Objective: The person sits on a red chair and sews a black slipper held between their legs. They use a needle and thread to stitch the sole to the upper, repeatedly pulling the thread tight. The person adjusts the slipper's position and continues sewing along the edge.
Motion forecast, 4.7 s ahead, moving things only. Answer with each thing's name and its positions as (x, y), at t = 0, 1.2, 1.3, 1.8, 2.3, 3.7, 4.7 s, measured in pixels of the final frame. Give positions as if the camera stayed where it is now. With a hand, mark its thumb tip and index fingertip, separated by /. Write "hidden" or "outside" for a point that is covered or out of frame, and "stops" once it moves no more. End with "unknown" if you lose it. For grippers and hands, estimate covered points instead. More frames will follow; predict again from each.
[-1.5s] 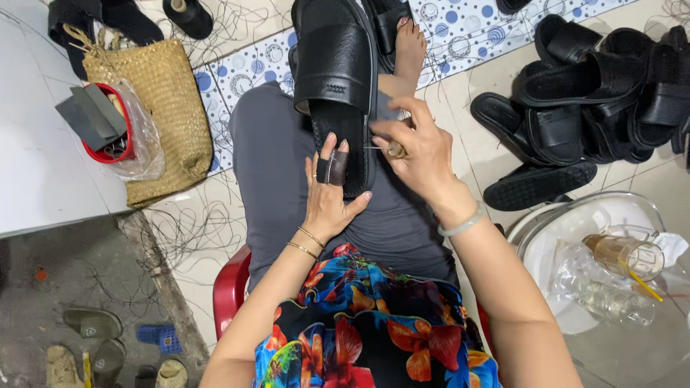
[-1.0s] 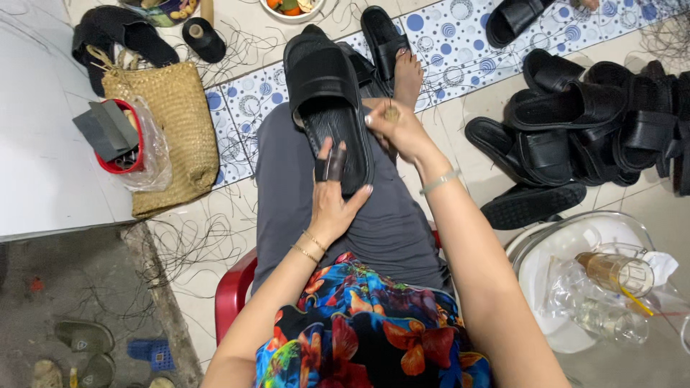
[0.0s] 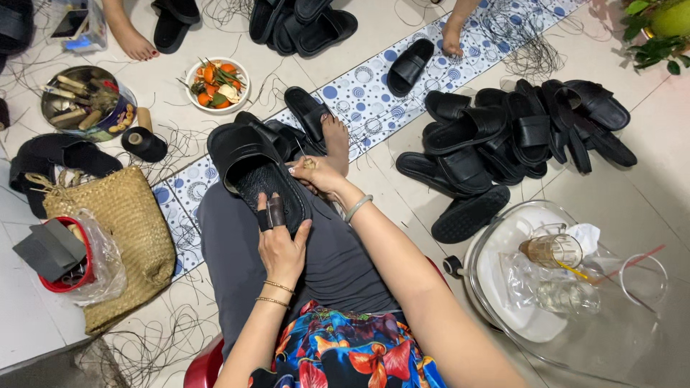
wooden-handled stitching awl: (309, 165) (305, 273) (301, 283) stops
right hand: (289, 170)/(295, 170) (288, 284)/(293, 278) stops

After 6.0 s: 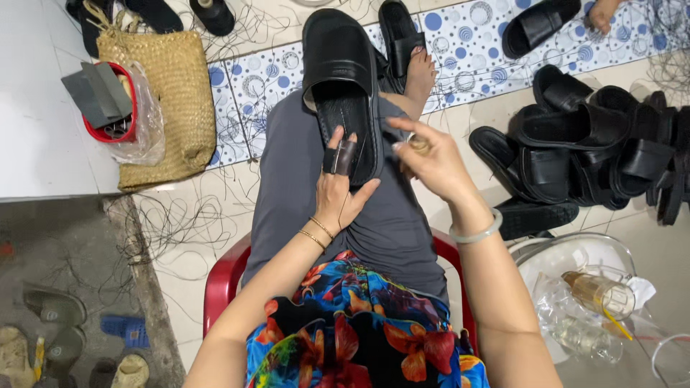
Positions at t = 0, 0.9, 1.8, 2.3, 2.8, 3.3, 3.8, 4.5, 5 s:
black slide slipper with ribbed footbed: (342, 95) (362, 151) (364, 156) (343, 181) (342, 184) (328, 182) stops
wooden-handled stitching awl: (417, 142) (382, 217) (397, 150) (363, 179) (391, 237) (338, 230) (331, 229) (349, 230) (325, 221)
black sewing thread: hidden hidden (311, 201) (313, 216) (316, 231) hidden hidden hidden hidden
left hand: (379, 180)/(353, 135) (291, 217)/(269, 213) (234, 181)/(210, 174) (362, 255)/(324, 251) (315, 247)/(282, 214) (318, 245)/(304, 224) (324, 248)/(306, 231) (331, 244)/(320, 221) (312, 241)/(306, 217)
right hand: (399, 148)/(391, 122) (366, 225)/(381, 201) (379, 146)/(395, 111) (337, 178)/(359, 130) (386, 243)/(374, 222) (357, 240)/(339, 224) (349, 239)/(333, 227) (368, 242)/(356, 232) (347, 234)/(330, 222)

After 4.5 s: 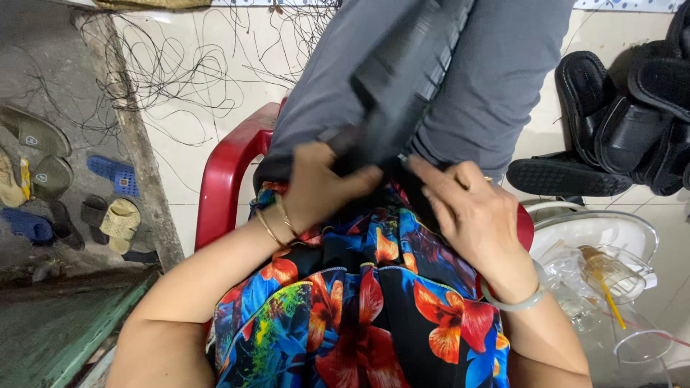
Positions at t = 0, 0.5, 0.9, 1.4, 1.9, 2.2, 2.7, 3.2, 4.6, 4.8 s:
black slide slipper with ribbed footbed: (408, 78) (398, 75) (402, 76) (423, 74) (424, 77) (423, 80) (411, 77) (411, 76) (407, 87) (412, 84)
wooden-handled stitching awl: (408, 162) (381, 142) (395, 155) (424, 172) (423, 174) (425, 174) hidden hidden (423, 181) (437, 180)
left hand: (379, 173)/(370, 137) (351, 158)/(349, 124) (370, 173)/(360, 135) (403, 195)/(393, 147) (411, 196)/(393, 146) (411, 193)/(390, 145) (402, 187)/(383, 146) (404, 193)/(384, 149) (393, 184)/(360, 150) (406, 192)/(365, 147)
right hand: (429, 185)/(417, 168) (405, 168)/(389, 145) (410, 172)/(393, 142) (415, 170)/(423, 128) (412, 175)/(424, 133) (416, 176)/(417, 140) (411, 156)/(408, 117) (412, 156)/(415, 117) (407, 186)/(404, 133) (438, 194)/(421, 139)

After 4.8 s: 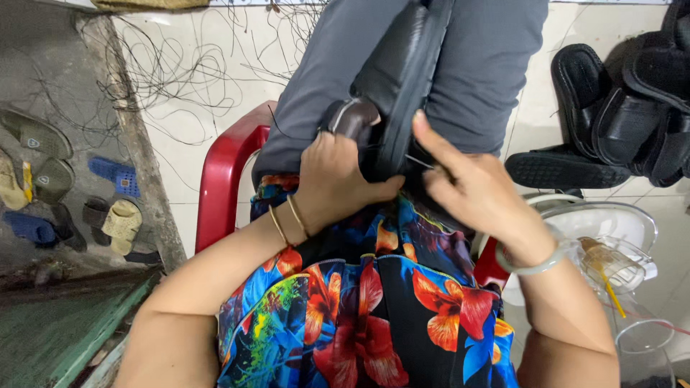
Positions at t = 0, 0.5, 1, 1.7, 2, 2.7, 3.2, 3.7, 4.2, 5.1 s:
black slide slipper with ribbed footbed: (405, 75) (420, 84) (416, 80) (404, 77) (402, 75) (400, 70) (404, 65) (413, 79) (410, 78) (406, 77)
wooden-handled stitching awl: (431, 168) (452, 157) (473, 227) (506, 207) (453, 180) (410, 163) (418, 162) (418, 166) (423, 166) (418, 161)
black sewing thread: hidden (434, 158) (433, 207) hidden hidden hidden hidden hidden hidden hidden
left hand: (401, 181)/(360, 138) (420, 194)/(378, 175) (406, 187)/(369, 176) (393, 174)/(363, 159) (384, 167)/(369, 130) (381, 171)/(378, 129) (393, 167)/(385, 142) (405, 196)/(395, 160) (401, 187)/(383, 167) (392, 183)/(381, 163)
right hand: (433, 182)/(415, 129) (455, 163)/(474, 117) (470, 233)/(451, 209) (485, 195)/(483, 195) (456, 186)/(454, 153) (413, 172)/(395, 148) (407, 165)/(409, 149) (408, 172)/(428, 131) (417, 170)/(418, 125) (419, 168)/(413, 130)

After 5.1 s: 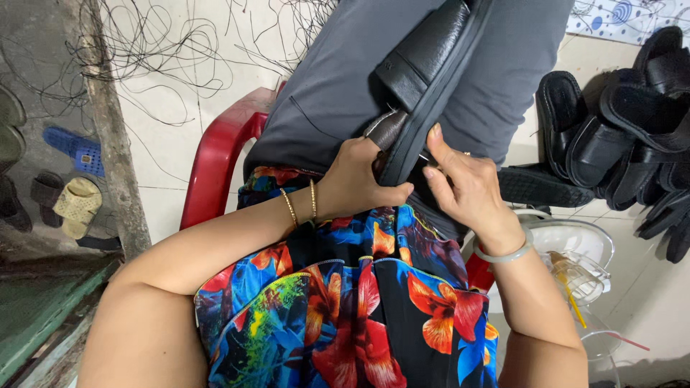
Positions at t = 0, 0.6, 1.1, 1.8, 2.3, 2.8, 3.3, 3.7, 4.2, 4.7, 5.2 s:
black slide slipper with ribbed footbed: (428, 75) (423, 80) (405, 78) (398, 77) (436, 78) (432, 77) (424, 75) (393, 67) (431, 73) (452, 70) (425, 61)
wooden-handled stitching awl: (429, 162) (428, 161) (412, 154) (469, 167) (472, 189) (475, 209) (478, 230) (476, 222) (474, 212) (508, 221) (557, 211)
left hand: (402, 182)/(391, 160) (407, 180)/(378, 156) (375, 144)/(361, 145) (408, 182)/(375, 154) (444, 199)/(420, 155) (447, 196)/(433, 141) (426, 182)/(433, 119) (428, 174)/(419, 94) (441, 184)/(440, 110) (497, 184)/(537, 134) (399, 84)/(411, 65)
right hand: (429, 169)/(429, 130) (417, 170)/(440, 124) (402, 164)/(417, 116) (469, 175)/(492, 123) (503, 180)/(508, 148) (499, 179)/(493, 189) (522, 188)/(508, 208) (470, 181)/(468, 180) (506, 181)/(492, 188) (535, 189)/(521, 181) (493, 181)/(493, 167)

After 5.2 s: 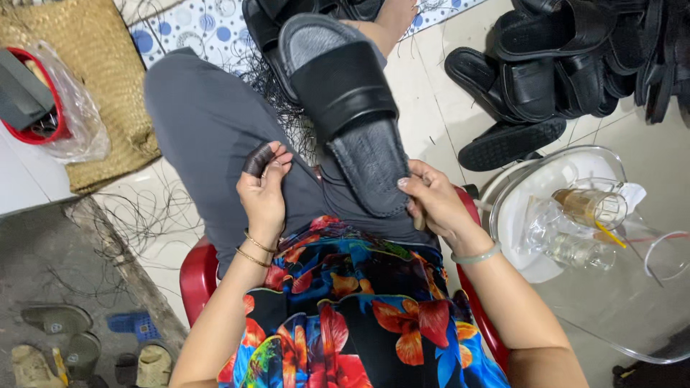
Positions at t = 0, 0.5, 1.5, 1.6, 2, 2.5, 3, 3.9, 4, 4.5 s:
black slide slipper with ribbed footbed: (347, 113) (463, 36) outside stops
wooden-handled stitching awl: (460, 179) (497, 150) (328, 172) (318, 153) (329, 163) (331, 150) (335, 135) (439, 120) (458, 123) hidden
black slide slipper with lettered footbed: hidden outside outside outside outside outside outside (292, 162) (303, 164) (390, 100)
left hand: (280, 164)/(281, 148) (313, 170)/(311, 148) (301, 145)/(318, 147) (296, 144)/(316, 144) (310, 152)/(300, 135) (289, 33)/(283, 46) outside/(275, 10) (189, 219)/(195, 192) (182, 221)/(193, 178) (378, 172)/(371, 159)
right hand: (401, 185)/(398, 173) (515, 102)/(510, 111) (300, 149)/(301, 140) (298, 148)/(299, 140) (325, 125)/(321, 122) (354, 97)/(342, 99) (341, 96)/(329, 98) (454, 45)/(434, 14) (463, 45)/(450, 6) (507, 90)/(510, 86)

